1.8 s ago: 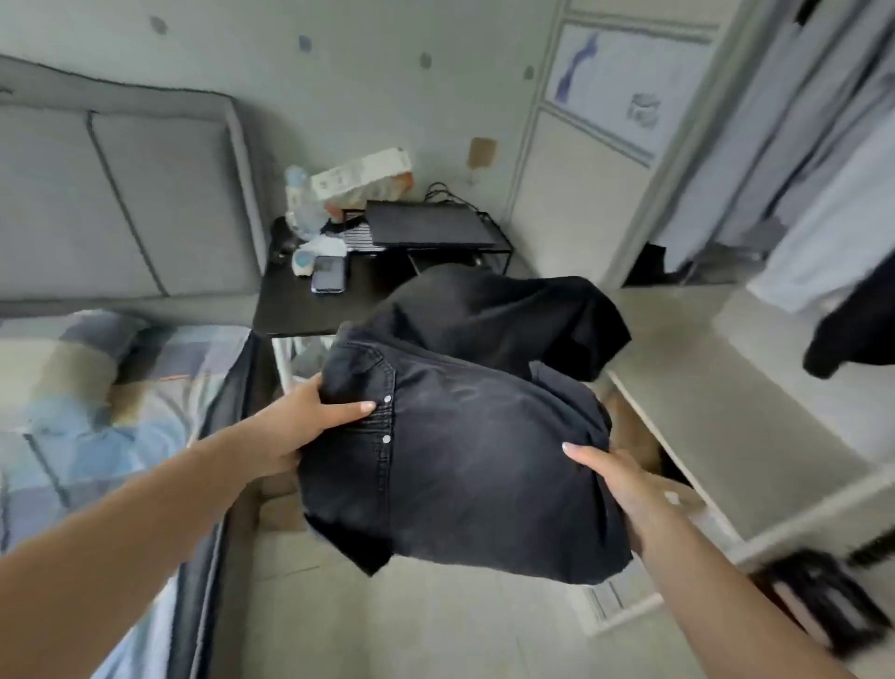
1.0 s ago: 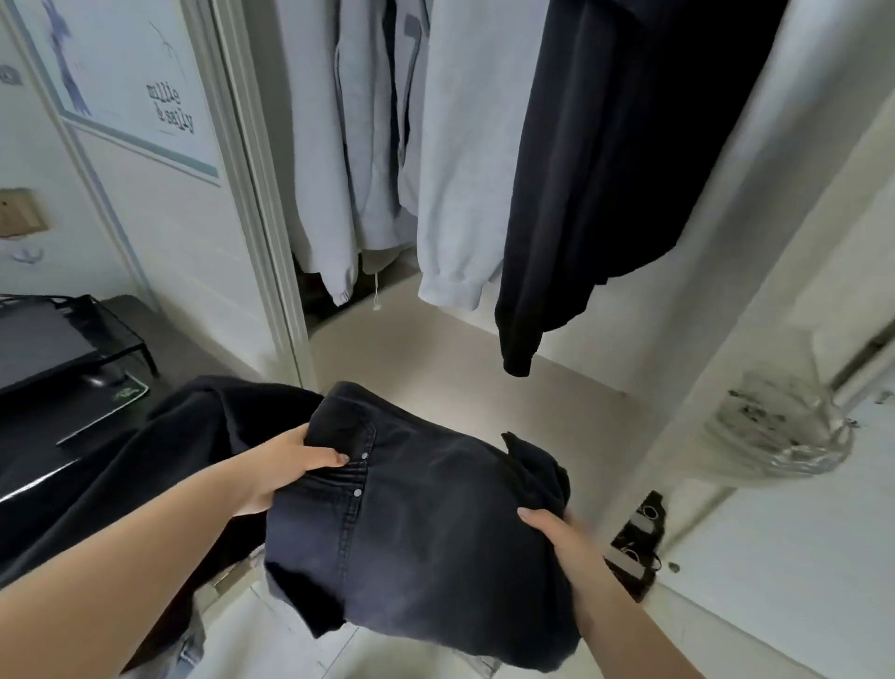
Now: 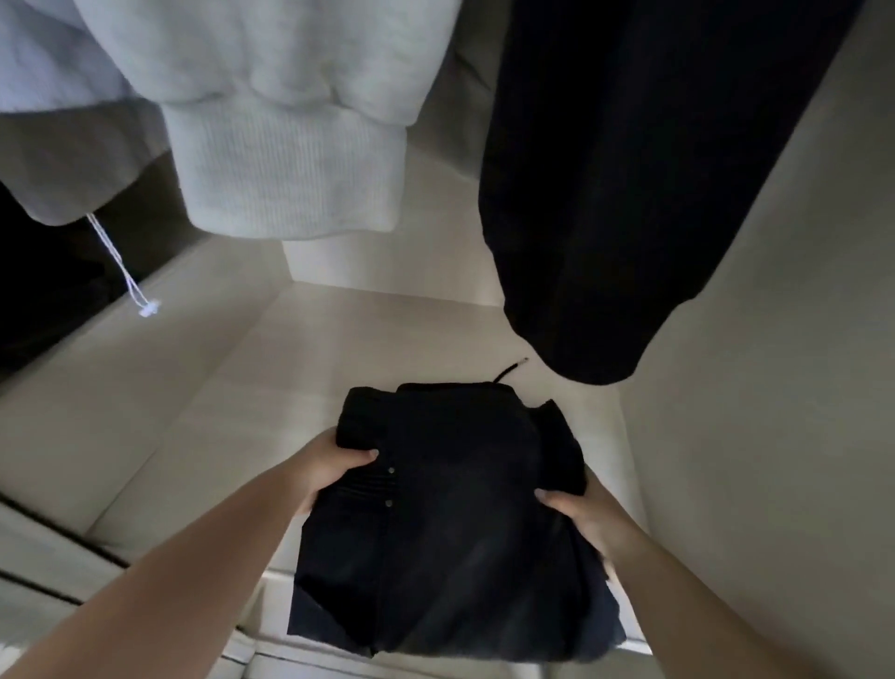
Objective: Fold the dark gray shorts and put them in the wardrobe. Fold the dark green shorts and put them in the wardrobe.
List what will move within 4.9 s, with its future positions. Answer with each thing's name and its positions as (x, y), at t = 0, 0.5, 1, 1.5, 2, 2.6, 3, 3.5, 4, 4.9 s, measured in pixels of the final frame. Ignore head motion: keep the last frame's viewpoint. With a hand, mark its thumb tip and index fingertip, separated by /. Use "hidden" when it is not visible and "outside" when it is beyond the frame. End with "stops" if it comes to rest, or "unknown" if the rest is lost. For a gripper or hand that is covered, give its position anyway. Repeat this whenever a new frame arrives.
dark gray shorts: (459, 521) (504, 433) (519, 408) (526, 366) (526, 381) (526, 381) hidden hidden hidden hidden
left hand: (382, 453)/(379, 440) (463, 442)/(449, 393) (481, 467)/(492, 413) (485, 431)/(495, 380) (427, 426)/(433, 414) unknown
right hand: (531, 487)/(545, 452) (546, 437)/(578, 380) (516, 455)/(519, 415) (522, 423)/(528, 386) (500, 429)/(505, 403) unknown

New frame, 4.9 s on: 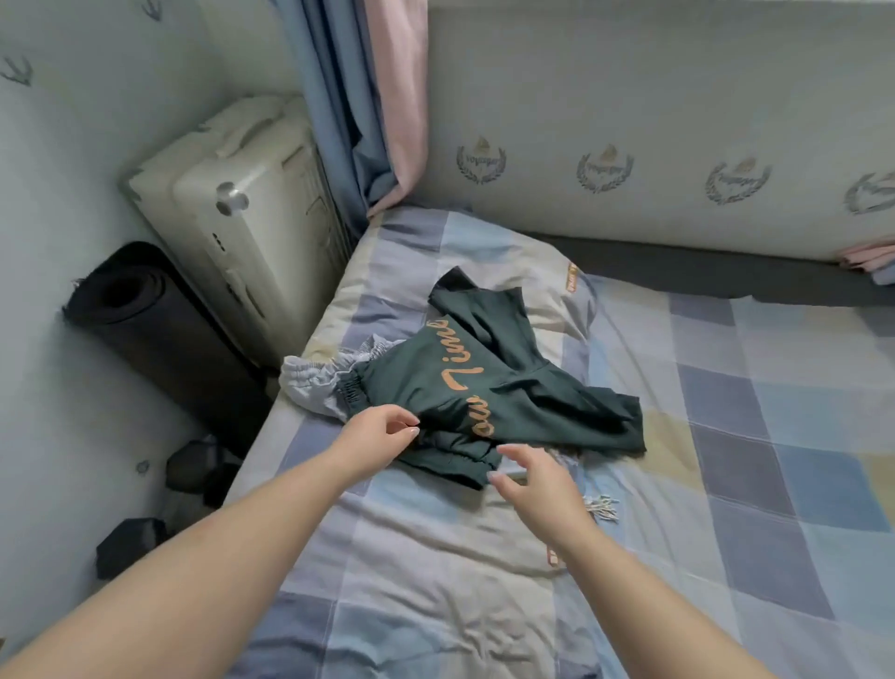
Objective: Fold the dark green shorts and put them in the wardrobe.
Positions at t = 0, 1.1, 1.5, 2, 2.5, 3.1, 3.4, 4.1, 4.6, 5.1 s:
dark green shorts: (482, 381) (474, 384) (504, 383) (756, 459) outside hidden hidden outside outside outside
left hand: (415, 433)/(419, 429) (353, 408)/(367, 399) (400, 376)/(400, 368) (513, 318)/(536, 311) unknown
right hand: (486, 469)/(493, 444) (503, 448)/(489, 436) (628, 389)/(598, 382) outside unknown

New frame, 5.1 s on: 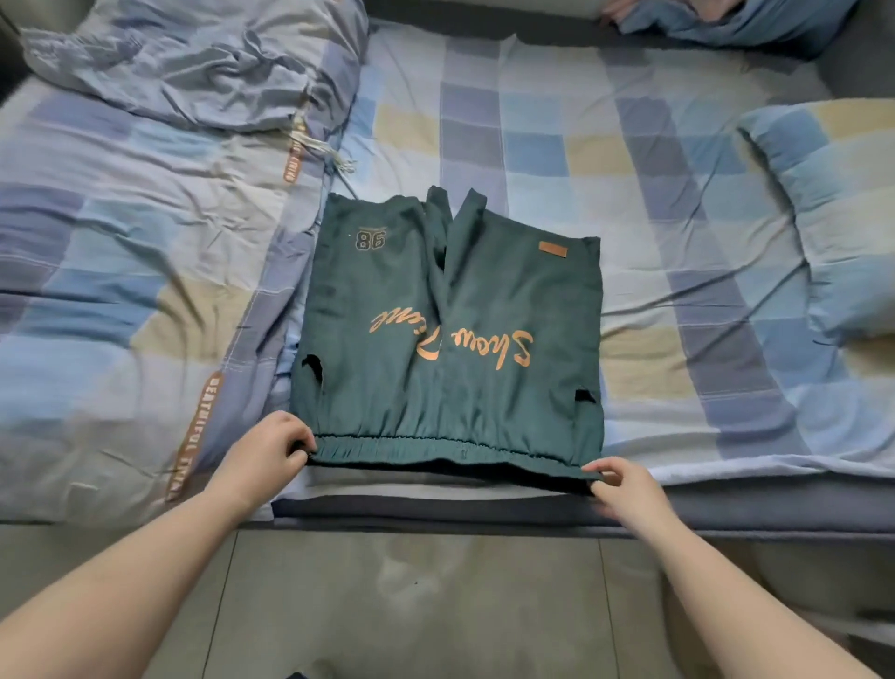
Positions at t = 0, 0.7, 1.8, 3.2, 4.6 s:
dark green shorts: (450, 336) (463, 380) (428, 357) (374, 362) (394, 445)
left hand: (300, 450)/(313, 453) (415, 473)/(405, 462) (424, 405)/(461, 365) (320, 447)/(327, 423) (348, 578)/(379, 550)
right hand: (594, 488)/(581, 474) (559, 504)/(555, 500) (504, 221)/(500, 198) (395, 473)/(385, 429) (467, 554)/(441, 529)

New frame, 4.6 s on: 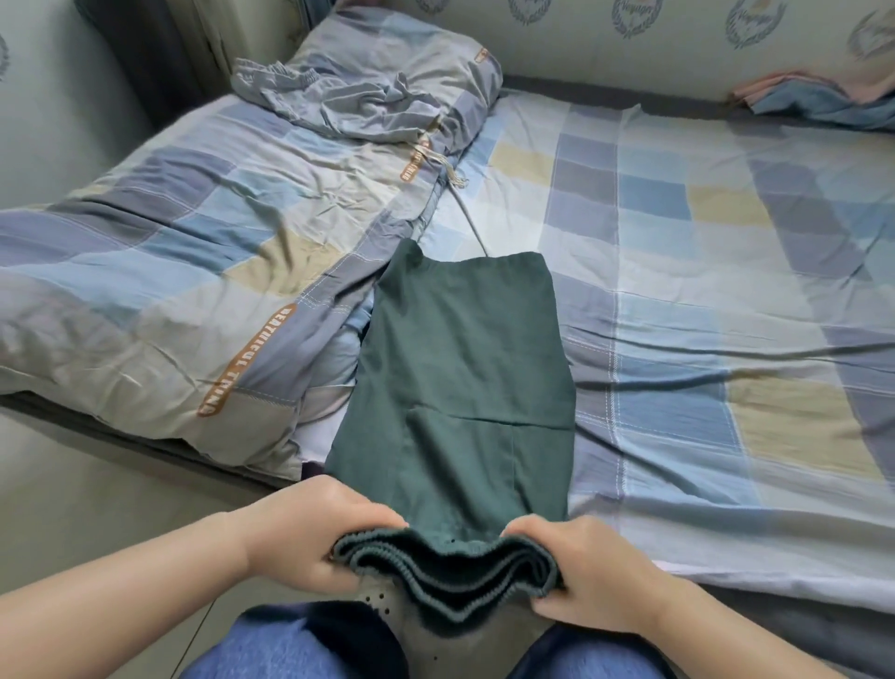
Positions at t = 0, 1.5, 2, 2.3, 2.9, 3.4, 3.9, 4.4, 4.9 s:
dark green shorts: (459, 413) (465, 352) (466, 346) (469, 336) (469, 334) (580, 307) hidden hidden hidden
left hand: (365, 566)/(412, 542) (469, 296)/(475, 266) (439, 298)/(422, 256) (405, 303)/(386, 308) (421, 311)/(417, 313) (528, 230)/(521, 220) unknown
right hand: (528, 589)/(498, 540) (473, 291)/(468, 261) (474, 298)/(493, 264) (535, 316)/(567, 314) (521, 322)/(525, 319) (685, 306)/(691, 275) unknown

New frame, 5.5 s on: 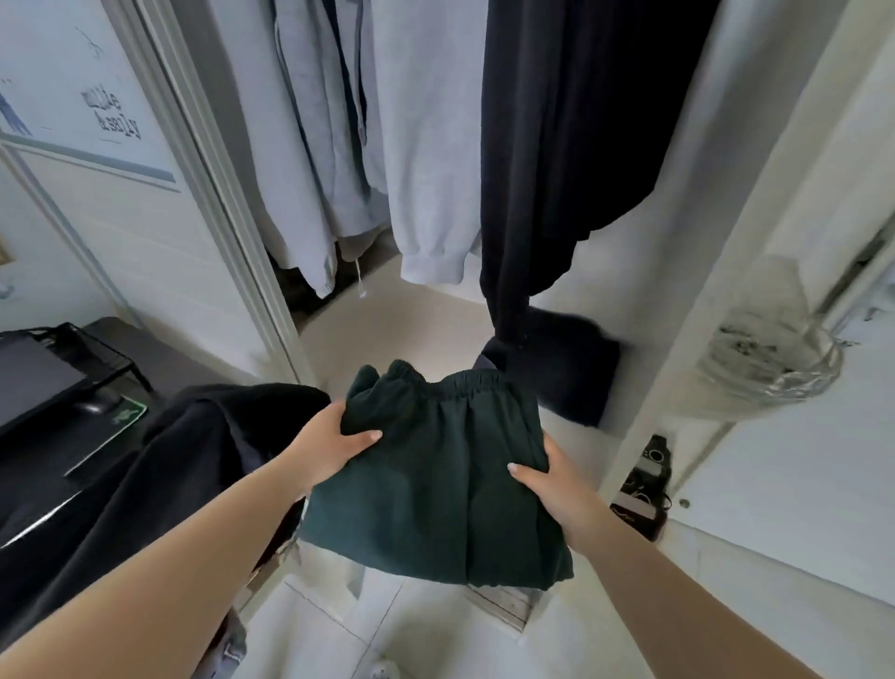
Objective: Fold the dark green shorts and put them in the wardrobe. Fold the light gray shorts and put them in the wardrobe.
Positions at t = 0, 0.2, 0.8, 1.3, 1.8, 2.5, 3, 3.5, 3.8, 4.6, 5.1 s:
dark green shorts: (436, 479) (446, 426) (512, 353) (542, 362) (544, 366) (536, 366) (536, 366) (536, 366) hidden hidden hidden
left hand: (383, 429)/(369, 415) (406, 379)/(402, 362) (503, 314)/(498, 299) (512, 337)/(508, 322) (541, 355)/(546, 335) (508, 338)/(498, 332) (405, 337)/(409, 334) (151, 427)/(157, 417) outside unknown
right hand: (509, 462)/(513, 424) (504, 423)/(520, 400) unknown

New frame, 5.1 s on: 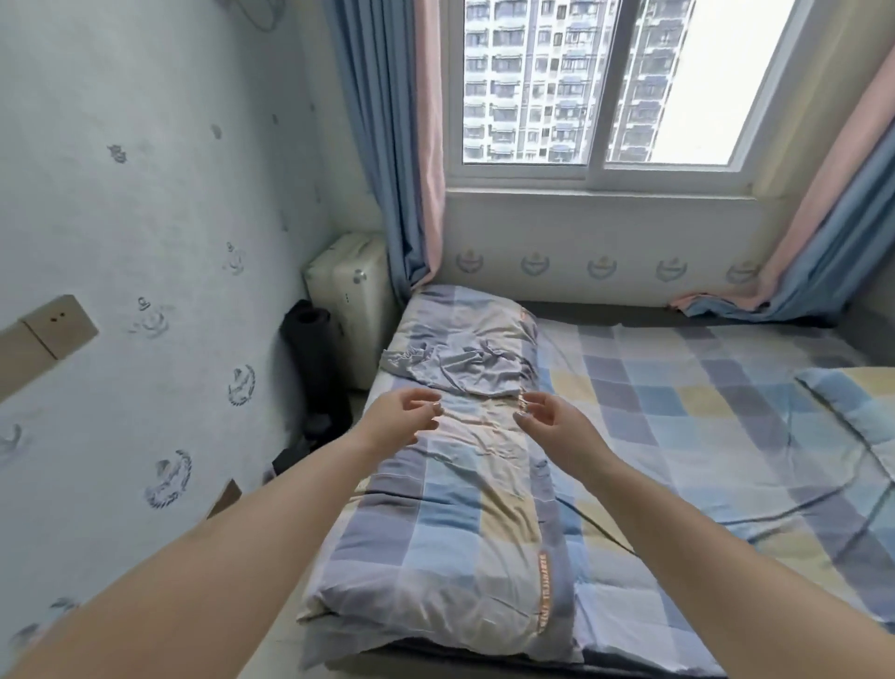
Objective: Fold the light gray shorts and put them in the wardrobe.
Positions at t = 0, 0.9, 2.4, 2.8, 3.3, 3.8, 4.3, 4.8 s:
light gray drawstring shorts: (459, 367) (459, 367) (451, 359) (446, 349) (431, 323) (429, 327) (496, 409) (667, 510)
left hand: (439, 404)/(444, 399) (279, 322)/(286, 323) (387, 361)/(382, 364) (383, 333)/(382, 336) (363, 268)/(353, 272) (333, 222)/(336, 217) (370, 272)/(362, 266) (551, 315)/(535, 298)
right hand: (512, 414)/(520, 396) (342, 336)/(359, 333) (403, 367)/(407, 370) (447, 353)/(451, 358) (504, 292)/(508, 300) (548, 231)/(552, 236) (708, 364)/(716, 373) outside

